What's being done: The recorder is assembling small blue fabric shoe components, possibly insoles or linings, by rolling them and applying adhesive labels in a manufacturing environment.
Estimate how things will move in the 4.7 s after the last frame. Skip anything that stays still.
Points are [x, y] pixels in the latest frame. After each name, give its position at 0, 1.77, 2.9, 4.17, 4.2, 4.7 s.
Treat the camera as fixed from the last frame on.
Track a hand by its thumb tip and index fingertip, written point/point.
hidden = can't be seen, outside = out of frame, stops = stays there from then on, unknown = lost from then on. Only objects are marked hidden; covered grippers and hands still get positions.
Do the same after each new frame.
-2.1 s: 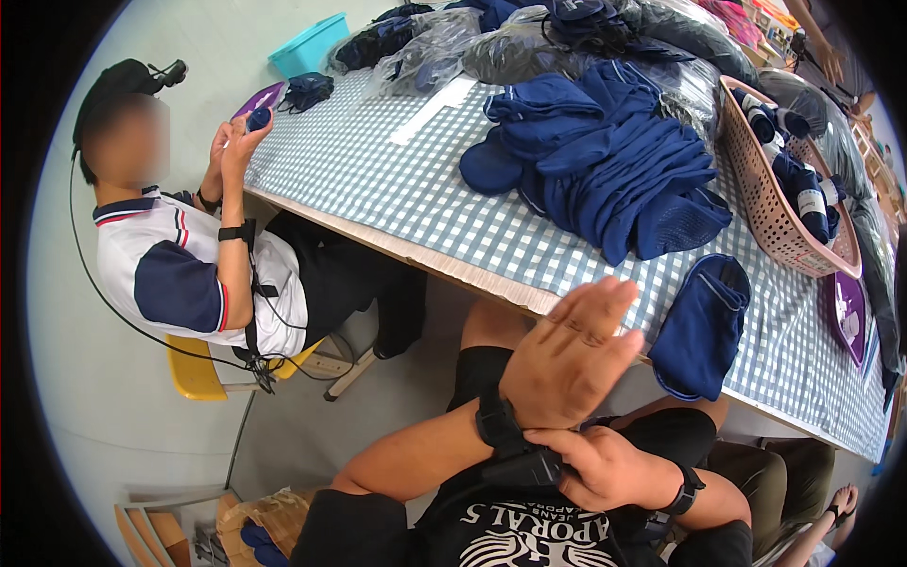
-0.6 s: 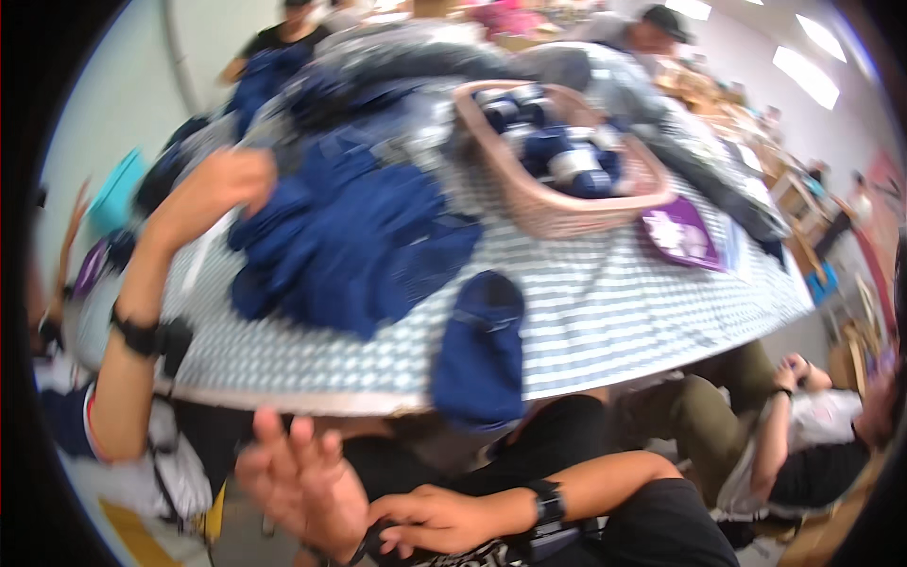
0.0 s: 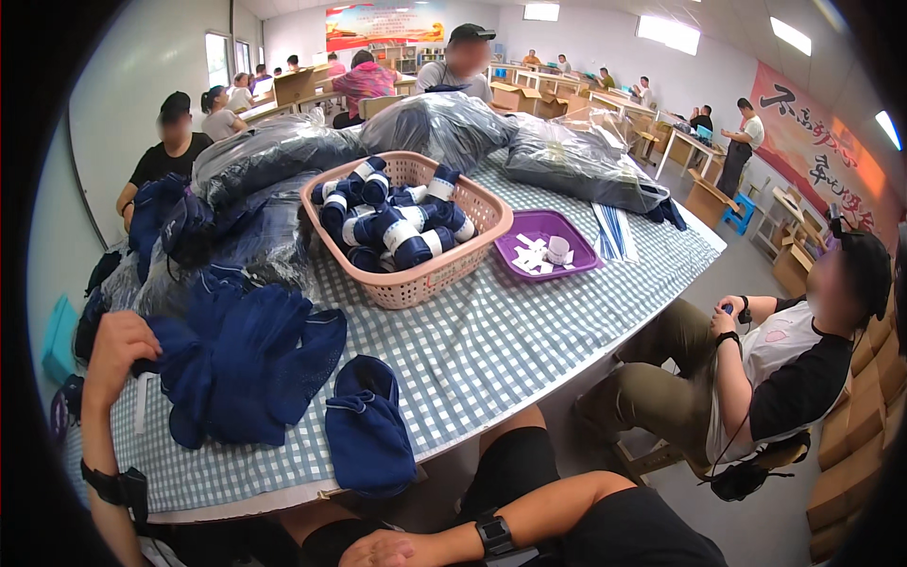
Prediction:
left hand: outside [433, 563]/[428, 557] [405, 549]/[408, 534] [401, 554]/[409, 548] [414, 561]/[426, 554] outside/[495, 566]
right hand: [353, 564]/[336, 555] [429, 552]/[415, 549] outside outside/[347, 566] outside outside

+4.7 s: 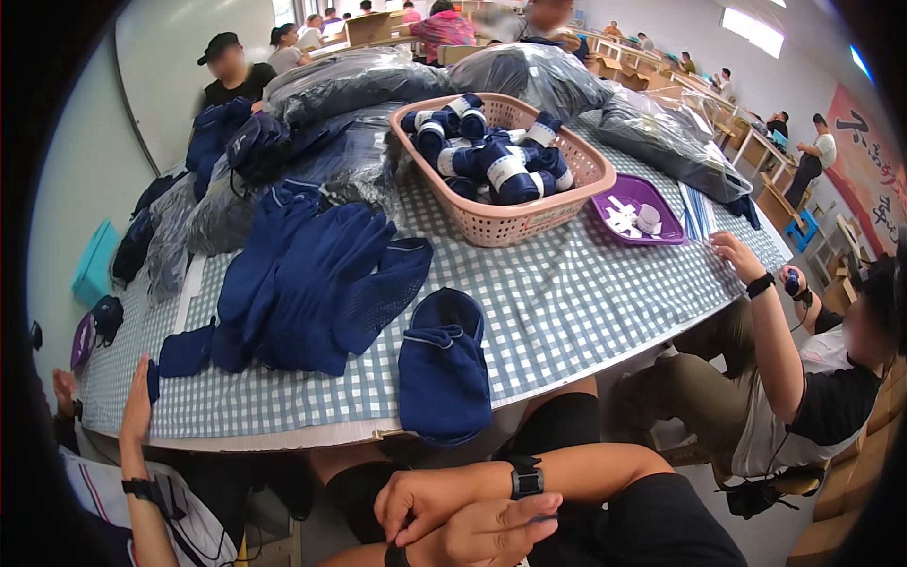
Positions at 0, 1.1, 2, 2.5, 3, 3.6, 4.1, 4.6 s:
left hand: [528, 550]/[547, 533] [344, 427]/[333, 403] [305, 413]/[288, 386] [326, 418]/[306, 372] [359, 481]/[342, 426] [545, 546]/[571, 516] [569, 533]/[596, 513] [562, 540]/[588, 518]
right hand: [402, 547]/[395, 545] [380, 556]/[402, 553] [384, 549]/[394, 539] [414, 541]/[418, 536] [427, 533]/[413, 526] [425, 506]/[393, 506] [437, 539]/[410, 546] [414, 534]/[414, 534]

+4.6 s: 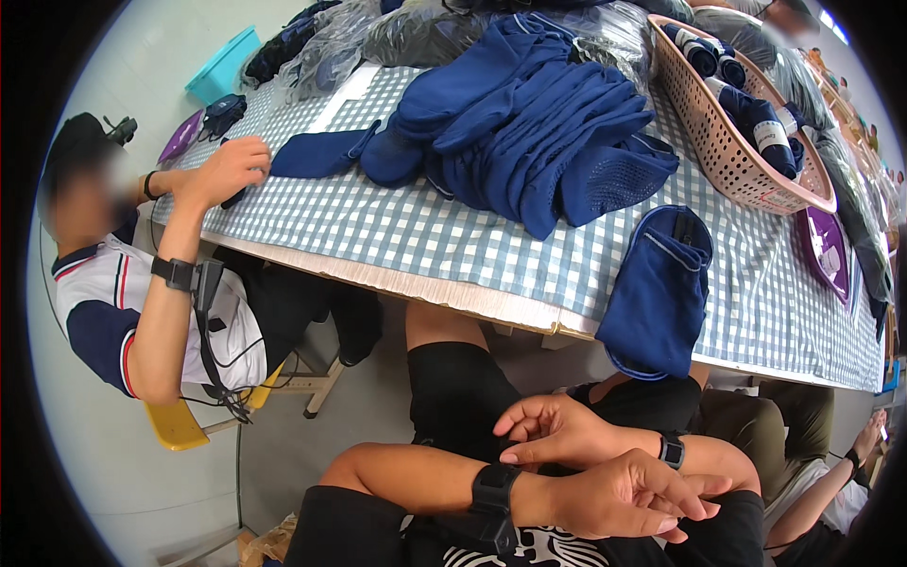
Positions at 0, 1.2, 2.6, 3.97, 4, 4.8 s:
left hand: [662, 529]/[699, 518] [656, 499]/[691, 491] [494, 309]/[496, 314] [587, 263]/[596, 275] [583, 226]/[593, 242] [611, 353]/[637, 330]
right hand: [505, 453]/[501, 452] [545, 405]/[532, 424] [446, 435]/[416, 417] [631, 374]/[651, 343] [630, 371]/[648, 342] [654, 367]/[658, 337]

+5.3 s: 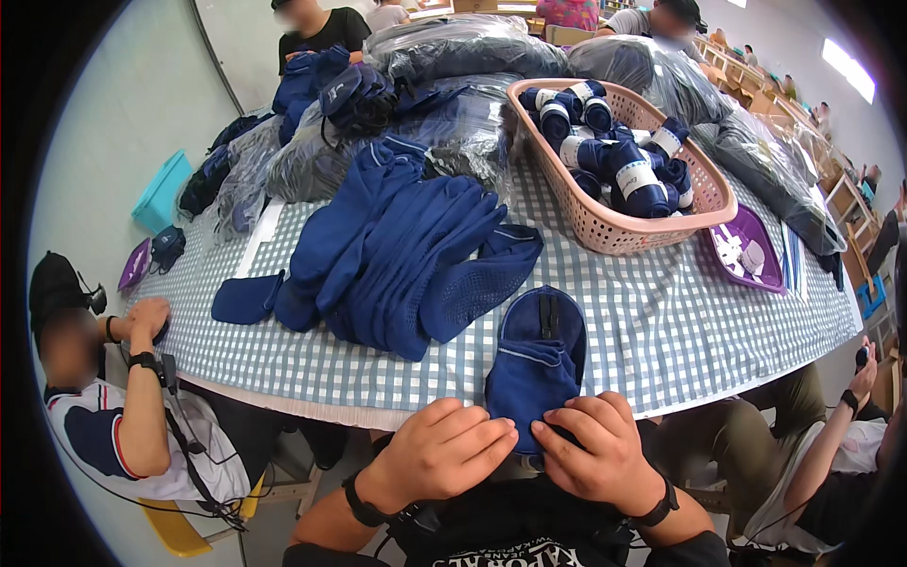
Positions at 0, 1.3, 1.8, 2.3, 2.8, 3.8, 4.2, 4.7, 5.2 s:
left hand: [496, 444]/[512, 435] [512, 438]/[520, 416] [517, 446]/[531, 427] [521, 426]/[522, 415] [521, 454]/[522, 428] [528, 451]/[539, 405] [521, 441]/[540, 408] [519, 432]/[532, 396] [528, 463]/[540, 413]
right hand: [552, 451]/[539, 430] [561, 441]/[559, 417] [563, 444]/[560, 423] [557, 425]/[563, 415] [553, 435]/[595, 388] [546, 454]/[575, 407] [541, 462]/[567, 409] [548, 450]/[557, 405] [557, 455]/[557, 419]

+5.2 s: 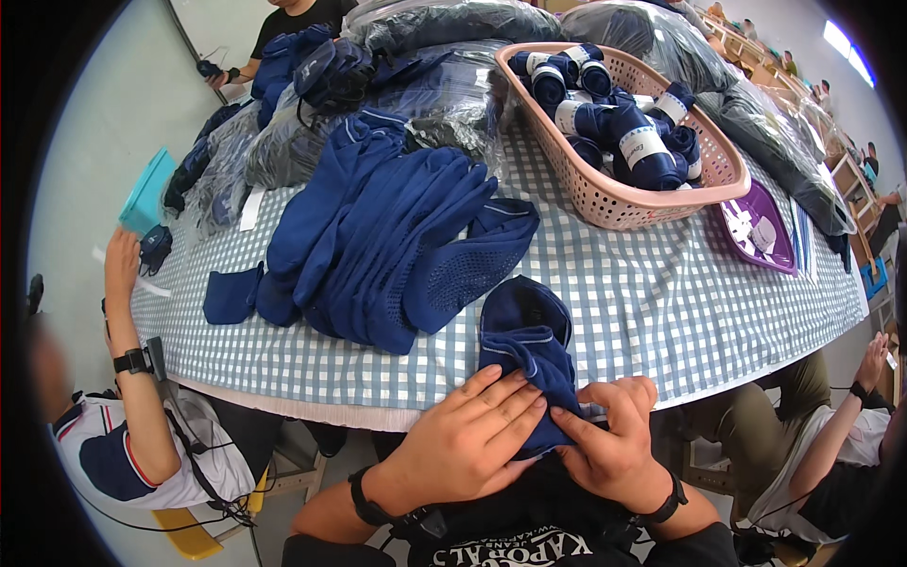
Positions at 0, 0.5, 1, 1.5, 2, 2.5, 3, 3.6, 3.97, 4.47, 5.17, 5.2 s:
navy blue fabric shoe cover bundle: [530, 364] [530, 363] [531, 363] [533, 354] [532, 355] [531, 356] [531, 356] [529, 383] stops
left hand: [527, 459]/[539, 406] [501, 439]/[508, 418] [500, 442]/[506, 427] [512, 433]/[512, 413] [509, 403]/[498, 399] [506, 410]/[507, 408] [509, 431]/[509, 413] [506, 447]/[507, 433] [516, 428]/[506, 411] [509, 416]/[504, 404] [510, 409]/[501, 392] [511, 411]/[503, 390]
right hand: [559, 448]/[557, 412] [554, 444]/[557, 416] [537, 456]/[572, 404] [552, 428]/[558, 414] [554, 410]/[568, 412] [554, 407]/[565, 404] [543, 429]/[559, 401] [543, 447]/[562, 431] [546, 417]/[564, 414] [551, 393]/[571, 410] [545, 428]/[561, 397] [545, 427]/[560, 397]

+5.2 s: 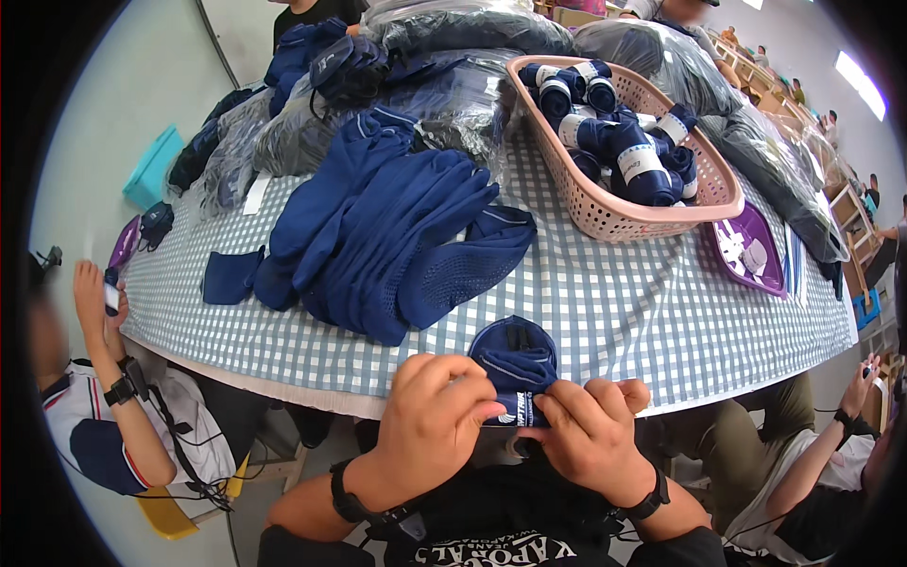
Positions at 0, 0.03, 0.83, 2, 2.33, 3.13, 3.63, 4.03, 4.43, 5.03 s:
navy blue fabric shoe cover bundle: [514, 378] [515, 379] [512, 393] [516, 399] [514, 401] [513, 397] [503, 399] [506, 400] stops
left hand: [495, 407]/[487, 390] [496, 409]/[489, 388] [485, 418]/[497, 399] [484, 402]/[491, 394] [495, 408]/[488, 399] [490, 394]/[490, 387] [481, 396]/[482, 387] [515, 438]/[486, 390] [515, 424]/[486, 385] [512, 428]/[481, 405]
right hand: [528, 428]/[546, 399] [528, 428]/[545, 399] [529, 411]/[550, 402] [516, 427]/[547, 404] [511, 434]/[541, 405] [513, 417]/[545, 399] [505, 399]/[536, 396] [504, 398]/[540, 409] [514, 384]/[547, 407] [515, 404]/[524, 383]

